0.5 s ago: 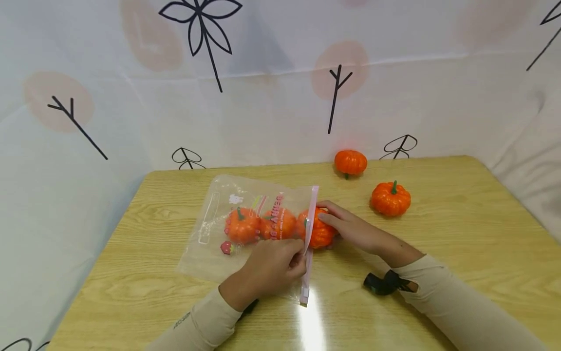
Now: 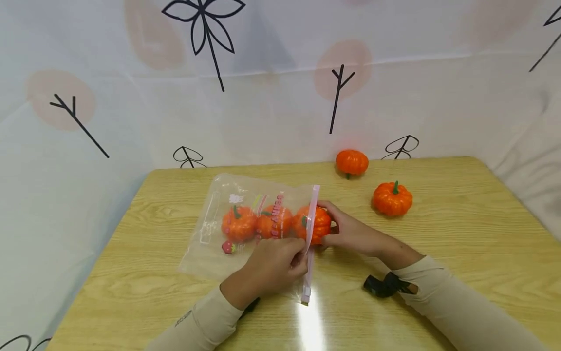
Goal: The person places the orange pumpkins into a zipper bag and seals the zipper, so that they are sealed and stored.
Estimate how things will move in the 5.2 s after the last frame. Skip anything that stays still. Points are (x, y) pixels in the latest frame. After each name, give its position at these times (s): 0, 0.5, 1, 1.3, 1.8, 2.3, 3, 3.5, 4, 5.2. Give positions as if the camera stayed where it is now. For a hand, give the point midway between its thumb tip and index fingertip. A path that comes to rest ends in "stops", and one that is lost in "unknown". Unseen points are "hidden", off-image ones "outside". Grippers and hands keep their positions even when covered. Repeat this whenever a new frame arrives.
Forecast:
small orange pumpkin: (312, 224) (309, 226) (307, 227) (306, 227) (304, 230) (304, 227) (301, 225) (294, 223) (287, 215) (285, 215)
small orange pumpkin: (274, 222) (272, 221) (270, 222) (270, 222) (269, 221) (269, 219) (267, 216) (259, 214) (254, 207) (253, 206)
small orange pumpkin: (239, 223) (237, 224) (236, 225) (235, 224) (234, 224) (234, 224) (233, 224) (225, 224) stops
right hand: (322, 221) (319, 225) (319, 223) (321, 219) (319, 227) (323, 227) (323, 229) (319, 228) (316, 231) (322, 227)

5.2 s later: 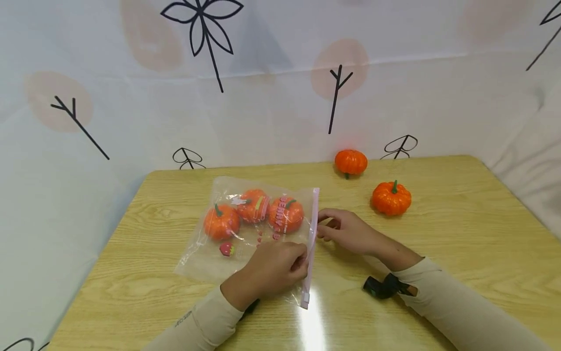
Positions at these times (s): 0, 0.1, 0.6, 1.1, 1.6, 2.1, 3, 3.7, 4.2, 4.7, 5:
small orange pumpkin: (351, 162) (351, 162) (351, 162) (351, 162) (348, 161) (346, 161) (350, 162) (341, 167) (340, 181) (339, 195) (336, 202)
right hand: (321, 227) (325, 221) (338, 193) (345, 177) (346, 168) (344, 167) (351, 166) (343, 171) (343, 182) (343, 194) (341, 202)

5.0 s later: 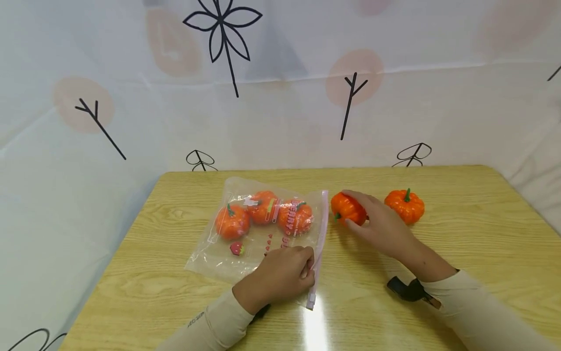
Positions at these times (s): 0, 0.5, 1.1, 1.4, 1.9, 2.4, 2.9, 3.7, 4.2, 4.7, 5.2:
small orange pumpkin: (349, 208) (345, 216) (340, 218) (342, 214) (341, 217) (332, 231) (327, 238) (322, 243) (321, 243) stops
left hand: (315, 274) (312, 275) (311, 267) (310, 265) (312, 259) (316, 262) (324, 269) stops
right hand: (353, 207) (350, 214) (350, 212) (355, 206) (355, 209) (344, 221) (340, 228) (335, 236) (334, 236) (338, 245) (337, 247)

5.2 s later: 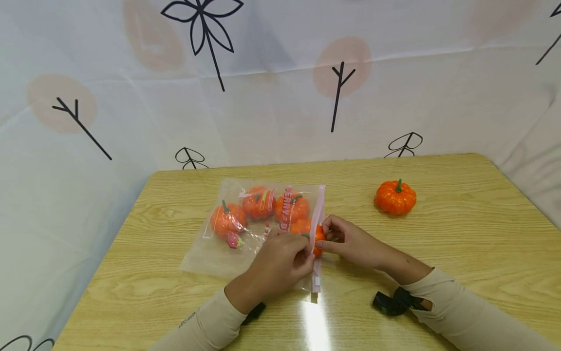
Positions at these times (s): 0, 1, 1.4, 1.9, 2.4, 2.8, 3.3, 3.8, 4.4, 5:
small orange pumpkin: (395, 198) (395, 198) (395, 198) (395, 198) (395, 198) (394, 197) (388, 200) (376, 204) (364, 209) (353, 216)
right hand: (329, 241) (322, 241) (334, 225) (373, 193) (391, 185) (395, 187) (390, 193) (381, 198) (371, 206) (361, 214)

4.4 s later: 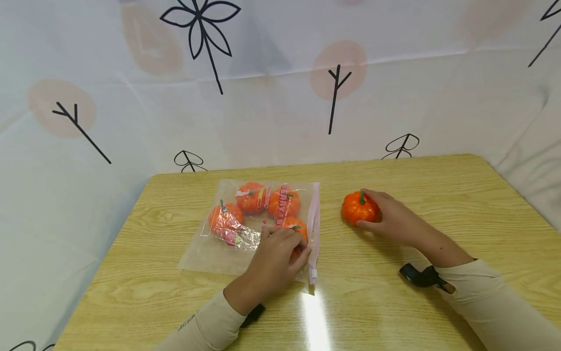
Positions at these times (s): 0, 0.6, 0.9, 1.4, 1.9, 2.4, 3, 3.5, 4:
small orange pumpkin: (361, 210) (350, 216) (348, 218) (341, 224) (334, 233) (332, 235) (326, 242) (321, 245) (318, 242)
left hand: (316, 251) (316, 252) (316, 252) (316, 252) (316, 253) (318, 255) (319, 257) (323, 261) (324, 265)
right hand: (368, 207) (359, 214) (355, 217) (348, 223) (342, 233) (338, 235) (331, 241) (327, 244) (332, 243)

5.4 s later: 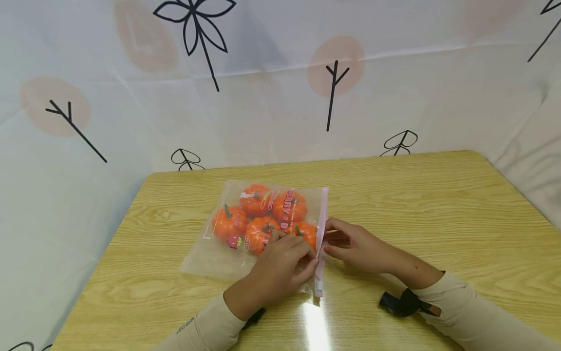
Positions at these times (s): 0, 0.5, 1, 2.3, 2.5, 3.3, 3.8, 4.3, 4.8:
small orange pumpkin: (302, 241) (297, 240) (293, 238) (293, 229) stops
right hand: (329, 244) (327, 246) (324, 250) (335, 260) (334, 265) stops

